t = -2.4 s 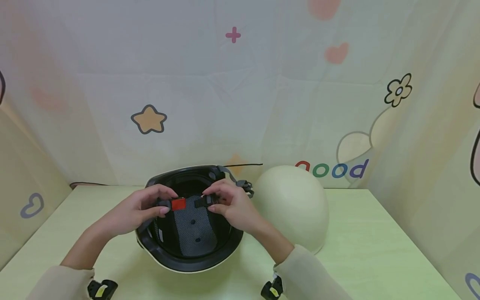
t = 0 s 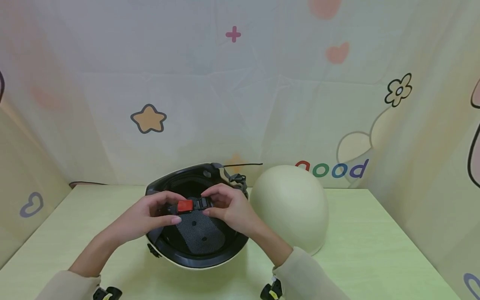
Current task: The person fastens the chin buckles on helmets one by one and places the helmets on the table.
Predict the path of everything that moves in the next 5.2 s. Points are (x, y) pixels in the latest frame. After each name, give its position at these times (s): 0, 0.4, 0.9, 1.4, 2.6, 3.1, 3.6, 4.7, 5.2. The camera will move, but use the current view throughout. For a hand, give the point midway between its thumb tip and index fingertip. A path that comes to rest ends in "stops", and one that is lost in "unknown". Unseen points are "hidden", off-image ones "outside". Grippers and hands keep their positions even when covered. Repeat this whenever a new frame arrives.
cream helmet with red chin buckle: (197, 217) (197, 216) (197, 217) (198, 217) (202, 219) (203, 219) (205, 220) (209, 222) (210, 222)
left hand: (190, 205) (192, 204) (193, 204) (193, 208) (193, 215) (194, 216) (195, 218) (195, 222) (195, 224)
right hand: (208, 202) (210, 204) (212, 206) (213, 209) (213, 213) (214, 214) (214, 216) (213, 221) (212, 222)

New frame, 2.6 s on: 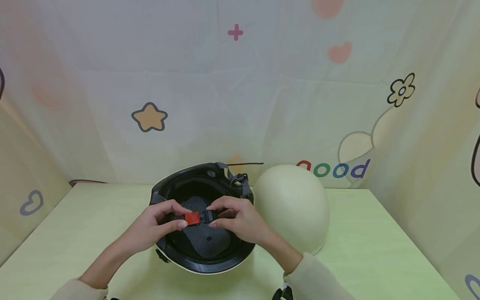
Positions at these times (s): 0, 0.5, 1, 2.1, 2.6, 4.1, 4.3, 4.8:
left hand: (194, 215) (195, 215) (195, 218) (196, 222) (196, 223) (204, 217) (201, 217) (183, 209)
right hand: (214, 213) (215, 214) (215, 216) (214, 221) (213, 222) (217, 218) (220, 217) (228, 217)

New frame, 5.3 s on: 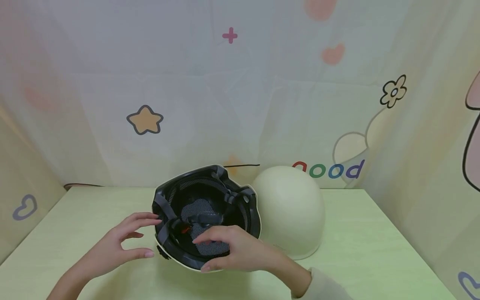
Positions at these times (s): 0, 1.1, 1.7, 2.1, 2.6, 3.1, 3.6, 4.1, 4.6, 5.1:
cream helmet with red chin buckle: (206, 217) (208, 210) (209, 208) (209, 208) (195, 214) (191, 211) stops
left hand: (166, 228) (162, 218) (167, 214) (167, 214) (160, 211) (156, 209) (158, 209) (160, 209) (158, 207) (151, 202)
right hand: (205, 249) (218, 242) (222, 239) (225, 240) (220, 214) (221, 202) (224, 208) (224, 208) (228, 203) (229, 197)

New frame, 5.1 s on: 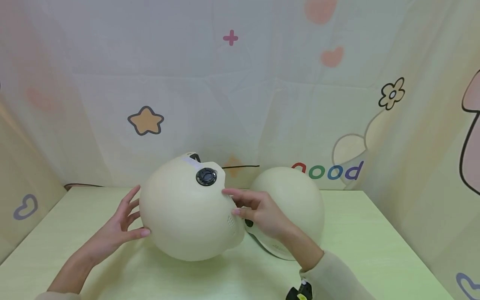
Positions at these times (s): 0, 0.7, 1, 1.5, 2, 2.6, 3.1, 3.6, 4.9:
cream helmet with red chin buckle: (192, 209) (193, 209) (195, 208) (190, 208) (191, 213) (193, 213) (192, 218) (193, 219) (192, 215)
left hand: (151, 203) (157, 209) (160, 208) (152, 200) (154, 199) (159, 204) (163, 205) (167, 202) (166, 201)
right hand: (230, 197) (232, 197) (237, 195) (236, 193) (235, 198) (232, 202) (230, 210) stops

